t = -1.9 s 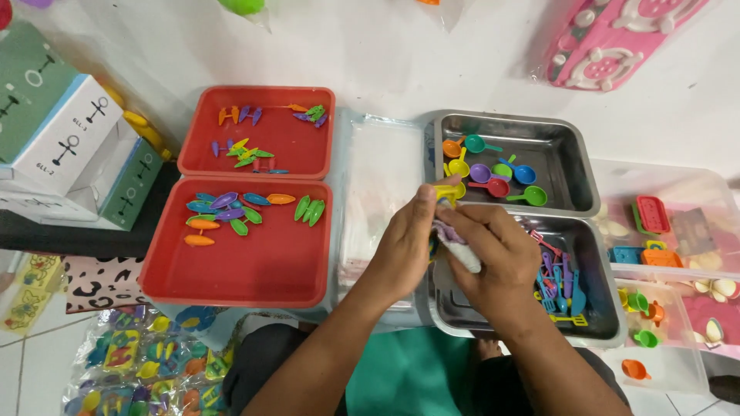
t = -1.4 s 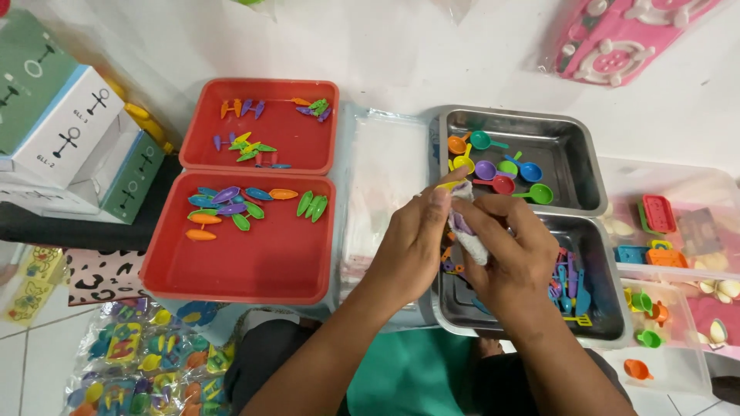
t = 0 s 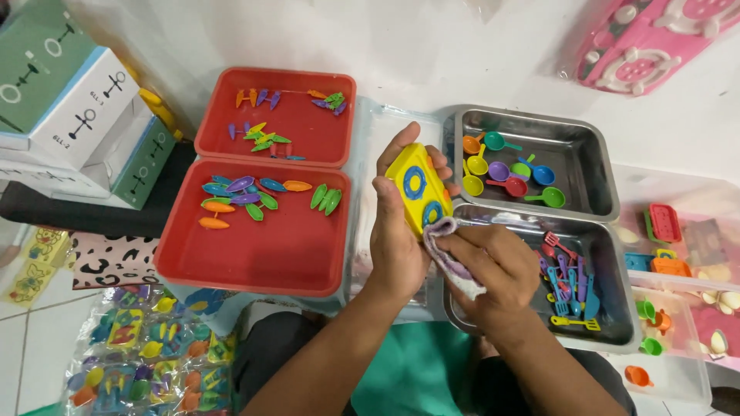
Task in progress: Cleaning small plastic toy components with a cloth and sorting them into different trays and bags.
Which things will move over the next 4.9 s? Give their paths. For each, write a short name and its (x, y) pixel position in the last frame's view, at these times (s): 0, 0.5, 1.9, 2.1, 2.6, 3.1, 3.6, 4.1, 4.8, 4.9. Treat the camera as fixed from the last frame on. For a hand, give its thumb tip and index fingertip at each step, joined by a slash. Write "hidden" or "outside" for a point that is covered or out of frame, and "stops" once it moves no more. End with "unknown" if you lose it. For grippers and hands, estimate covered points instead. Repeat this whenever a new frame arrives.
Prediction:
grey and purple cloth: (450, 257) (477, 232) (503, 241) (444, 186) (430, 189) (429, 187) (466, 212) (448, 170) (474, 192) (478, 192)
yellow toy stove with blue burners: (419, 191) (443, 206) (380, 197) stops
small yellow toy pot: (632, 303) (632, 303) (632, 303) (632, 303) (632, 303) (633, 306) (650, 248) (452, 203) (507, 186) (514, 183)
left hand: (371, 185)/(412, 129) (403, 181)/(462, 152) (496, 243)/(488, 220) (448, 184)/(443, 169) (429, 166)/(428, 162) (429, 169)/(426, 154) (458, 189)/(457, 182) (426, 173)/(445, 181) (452, 187)/(484, 184) (455, 188)/(488, 184)
right hand: (438, 245)/(436, 237) (458, 222)/(455, 213) (563, 224)/(581, 186) (688, 277)/(704, 251) (693, 347)/(713, 319) (636, 320)/(632, 314) (619, 272)/(667, 234) (436, 216)/(454, 182) (489, 213)/(515, 169) (490, 213)/(514, 168)

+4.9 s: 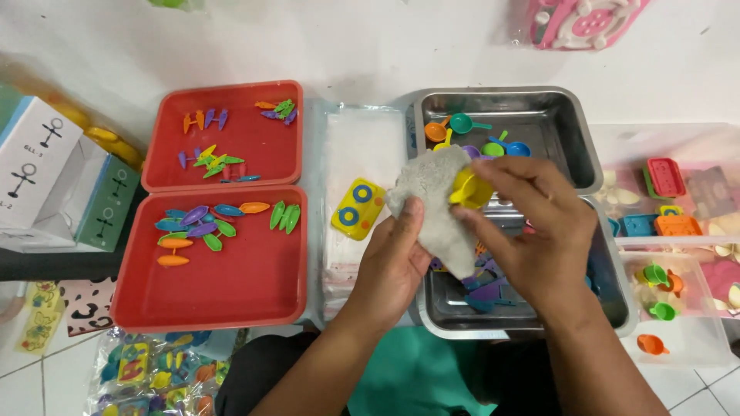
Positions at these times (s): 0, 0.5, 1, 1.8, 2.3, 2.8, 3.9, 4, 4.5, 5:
grey and purple cloth: (435, 202) (432, 192) (446, 190) (425, 226) (425, 221) (448, 236) (430, 219) (430, 221) (416, 223) (432, 230)
small yellow toy pot: (471, 188) (453, 214) (462, 211) (441, 227) (454, 218) (468, 234) hidden hidden (443, 198) hidden
left hand: (406, 203)/(448, 190) (403, 200)/(438, 185) (441, 229)/(458, 198) (425, 240)/(427, 219) (423, 223)/(421, 233) (441, 237)/(447, 204) (421, 222)/(424, 193) (424, 224)/(423, 197) (419, 219)/(416, 229) (430, 222)/(429, 208)
right hand: (451, 222)/(468, 173) (445, 235)/(479, 183) (448, 235)/(496, 173) (442, 256)/(478, 190) (445, 242)/(470, 198) (463, 203)/(465, 209) (449, 209)/(441, 233) (452, 205)/(445, 230) (459, 222)/(442, 186) (447, 213)/(433, 228)

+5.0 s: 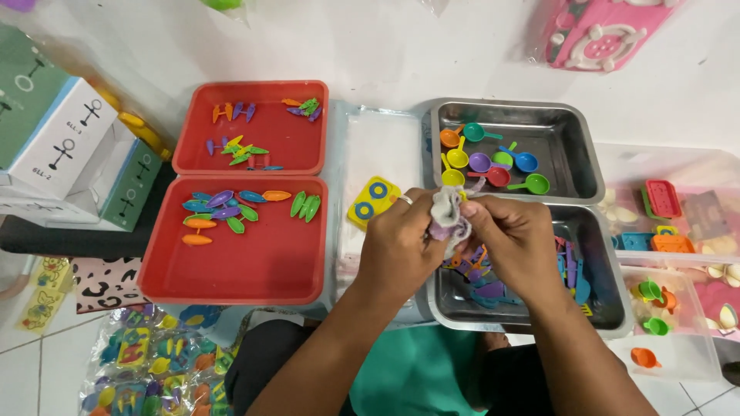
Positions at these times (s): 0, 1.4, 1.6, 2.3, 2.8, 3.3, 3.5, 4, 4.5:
grey and purple cloth: (449, 220) (440, 199) (429, 189) (437, 213) (446, 209) (442, 201) (385, 166) (305, 157) (279, 135)
small yellow toy pot: hidden hidden (448, 188) (457, 191) (462, 205) (468, 199) (456, 195) (391, 190) (389, 181)
left hand: (449, 210)/(449, 198) (438, 201)/(436, 182) (423, 198)/(430, 196) (439, 199)/(430, 194) (450, 210)/(447, 185) (440, 200)/(446, 177) (352, 165)/(359, 151) (269, 145)/(299, 128) (305, 145)/(257, 138)
right hand: (463, 206)/(449, 219) (457, 212)/(441, 210) (455, 208)/(450, 186) (459, 214)/(458, 182) (455, 215)/(463, 189) (458, 207)/(466, 192) (461, 194)/(467, 181) (396, 186)/(393, 181) (391, 217)/(357, 175)

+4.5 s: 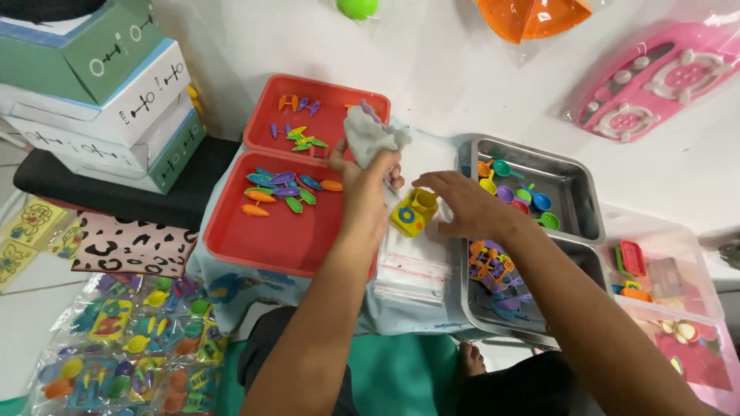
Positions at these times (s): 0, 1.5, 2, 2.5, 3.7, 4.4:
grey and purple cloth: (372, 136) (517, 228) (509, 230) (512, 229) (457, 180) (501, 223)
orange toy utensil set (knife, spoon, spatula): (488, 260) hidden hidden hidden (486, 250) (509, 257)
left hand: (399, 148)/(345, 135) (464, 196)/(458, 185) (484, 202)/(470, 199) (474, 190)/(460, 191) (460, 184)/(454, 199) (510, 234)/(505, 236)
right hand: (441, 228)/(416, 186) (531, 229)/(533, 228) (522, 229)/(521, 227) (525, 227)/(523, 222) (498, 265)/(497, 255) (525, 246)/(525, 226)

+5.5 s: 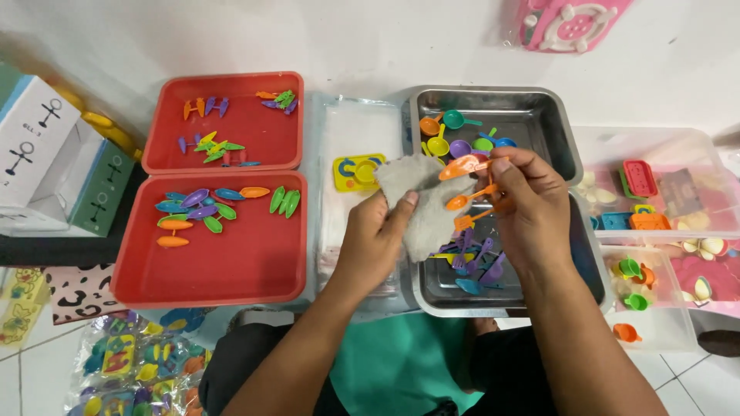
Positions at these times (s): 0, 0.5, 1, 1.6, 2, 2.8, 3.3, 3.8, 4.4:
grey and purple cloth: (423, 201) (417, 171) (446, 208) (442, 226) (450, 231) (439, 215) (419, 196) (387, 186) (421, 208)
orange toy utensil set (knife, spoon, spatula): (472, 194) (449, 213) (471, 231) (468, 249) (481, 245) (439, 259) (430, 234) (467, 185) (457, 192)
left hand: (410, 189)/(415, 217) (428, 201)/(434, 201) (439, 218)/(426, 212) (433, 223)/(429, 231) (444, 238)/(443, 225) (431, 208)/(426, 236) (396, 182)/(422, 202) (369, 178)/(396, 169) (414, 204)/(422, 213)
right hand: (502, 161)/(500, 152) (461, 185)/(464, 174) (459, 202)/(458, 191) (451, 215)/(445, 205) (461, 203)/(452, 195) (452, 211)/(442, 207) (453, 211)/(450, 195) (488, 180)/(489, 168) (454, 201)/(459, 188)

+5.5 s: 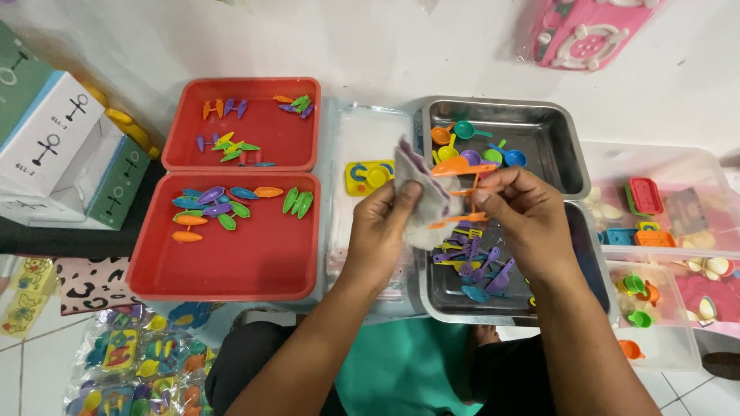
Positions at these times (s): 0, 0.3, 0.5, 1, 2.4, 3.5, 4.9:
grey and purple cloth: (423, 196) (426, 200) (430, 213) (408, 202) (417, 206) (426, 216) (345, 184)
orange toy utensil set (knife, spoon, spatula): (464, 193) (486, 164) (457, 171) (446, 187) (476, 216) (469, 204) (455, 180)
left hand: (412, 188)/(424, 192) (399, 186)/(420, 174) (437, 203)/(433, 196) (392, 181)/(408, 192) (386, 175)/(419, 178) (444, 210)/(432, 212) (349, 155)/(337, 151)
right hand: (474, 194)/(478, 187) (510, 170)/(514, 168) (467, 194)/(475, 178) (453, 213)/(452, 210) (497, 183)/(492, 185) (466, 205)/(463, 195) (472, 182)/(466, 177)

